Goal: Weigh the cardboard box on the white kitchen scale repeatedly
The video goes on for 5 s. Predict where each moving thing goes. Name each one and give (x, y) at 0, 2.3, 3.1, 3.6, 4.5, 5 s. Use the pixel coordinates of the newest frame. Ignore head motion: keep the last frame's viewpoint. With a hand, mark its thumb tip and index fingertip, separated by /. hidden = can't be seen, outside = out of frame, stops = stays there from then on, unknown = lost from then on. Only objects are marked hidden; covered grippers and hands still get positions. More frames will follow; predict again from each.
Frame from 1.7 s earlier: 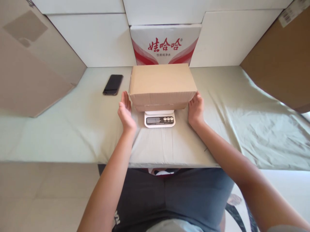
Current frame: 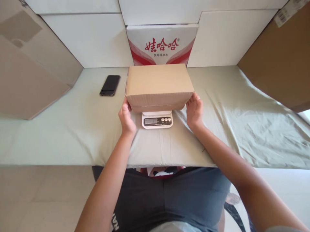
small brown cardboard box: (159, 88) (155, 74) (155, 74) (160, 71) (161, 88) (161, 89)
left hand: (122, 105)/(132, 94) (120, 79)/(127, 76) (126, 79)/(135, 80) (123, 87)/(133, 80) (124, 103)/(134, 98) (125, 104)/(133, 97)
right hand: (196, 95)/(186, 89) (174, 82)/(175, 73) (168, 84)/(169, 76) (180, 91)/(182, 76) (181, 105)/(183, 92) (181, 106)/(182, 96)

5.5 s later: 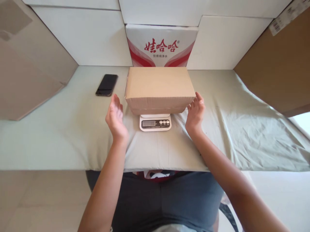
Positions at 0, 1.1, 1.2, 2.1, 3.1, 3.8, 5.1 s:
small brown cardboard box: (159, 90) (159, 90) (159, 90) (159, 90) (160, 90) (155, 68) (155, 76)
left hand: (112, 105)/(116, 94) (113, 95)/(124, 88) (112, 95)/(123, 88) (112, 100)/(123, 89) (119, 101)/(131, 95) (120, 73)/(134, 74) (118, 80)/(129, 76)
right hand: (201, 100)/(195, 92) (195, 97)/(188, 95) (195, 97)/(187, 95) (198, 98)/(186, 94) (195, 99)/(182, 100) (181, 76)/(176, 68) unknown

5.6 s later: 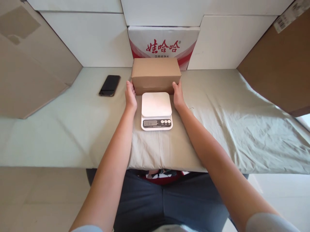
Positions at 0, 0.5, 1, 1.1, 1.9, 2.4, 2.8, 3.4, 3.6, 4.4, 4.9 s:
small brown cardboard box: (156, 76) (157, 76) (156, 76) (156, 76) (156, 76) (156, 76) (156, 75) (156, 71) (159, 67) (161, 89) (163, 91)
left hand: (125, 81)/(136, 77) (126, 79)/(137, 78) (125, 78)/(135, 76) (124, 78)/(132, 76) (126, 78)/(134, 76) (126, 78)/(135, 76) (127, 78)/(138, 80) (126, 78)/(137, 79) (122, 80)/(135, 74) (121, 109)/(132, 98) (125, 107)/(134, 97)
right hand: (173, 80)/(173, 75) (171, 83)/(173, 75) (169, 88)/(181, 76) (169, 96)/(181, 79) (160, 122)/(161, 96) (176, 95)/(183, 80) (173, 82)/(172, 75) (174, 83)/(173, 73) (177, 87)/(179, 72) (180, 112)/(185, 92) (181, 111)/(185, 94)

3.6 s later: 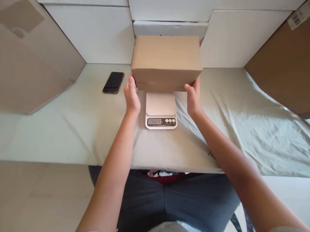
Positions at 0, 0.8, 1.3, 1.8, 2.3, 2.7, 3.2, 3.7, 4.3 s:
small brown cardboard box: (166, 64) (168, 87) (169, 89) (169, 89) (169, 89) (169, 89) (172, 79) (162, 69) (162, 71)
left hand: (128, 77)/(141, 71) (127, 106)/(136, 96) (131, 104)/(139, 94) (126, 104)/(133, 91) (131, 106)/(139, 97) (130, 106)/(136, 95) (131, 99)/(138, 85) (130, 73)/(139, 72) (134, 73)/(141, 75)
right hand: (184, 85)/(186, 70) (187, 111)/(192, 90) (187, 110)/(192, 92) (192, 107)/(193, 94) (190, 107)/(189, 94) (192, 106)/(192, 92) (195, 98)/(197, 78) (182, 76)/(180, 65) (178, 80)/(178, 71)

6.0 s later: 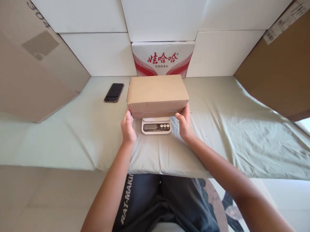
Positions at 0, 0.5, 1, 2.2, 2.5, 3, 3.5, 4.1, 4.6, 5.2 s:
small brown cardboard box: (158, 97) (158, 97) (158, 97) (155, 73) (155, 81) (156, 82) (157, 83) (157, 76) (159, 96) (158, 98)
left hand: (127, 113)/(133, 104) (127, 113)/(133, 104) (124, 113)/(127, 102) (130, 84)/(135, 81) (130, 87)/(136, 84) (128, 92)/(131, 85) (131, 90)/(139, 85) (119, 97)/(129, 88) (121, 117)/(134, 106) (122, 116)/(134, 106)
right hand: (175, 113)/(178, 98) (175, 114)/(179, 99) (179, 112)/(182, 96) (175, 84)/(176, 72) (171, 88)/(172, 80) (172, 93)/(175, 83) (169, 92)/(170, 86) (176, 99)/(180, 81) (176, 118)/(181, 101) (175, 118)/(179, 100)

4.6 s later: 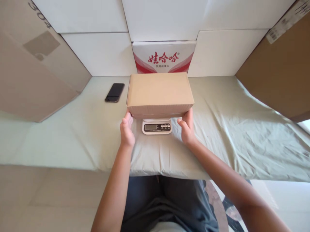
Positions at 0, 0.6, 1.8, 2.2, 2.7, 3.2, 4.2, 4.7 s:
small brown cardboard box: (160, 96) (159, 98) (159, 98) (159, 98) (159, 98) (160, 92) (156, 83) (157, 83)
left hand: (122, 118)/(134, 106) (123, 116)/(134, 106) (106, 119)/(121, 101) (116, 115)/(126, 102) (116, 116)/(129, 101) (119, 115)/(130, 98) (131, 87)/(137, 84) (131, 88)/(137, 85)
right hand: (177, 118)/(182, 101) (175, 118)/(180, 100) (188, 109)/(191, 99) (187, 109)/(187, 99) (189, 109)/(185, 98) (187, 109)/(185, 92) (173, 89)/(174, 81) (175, 88)/(175, 81)

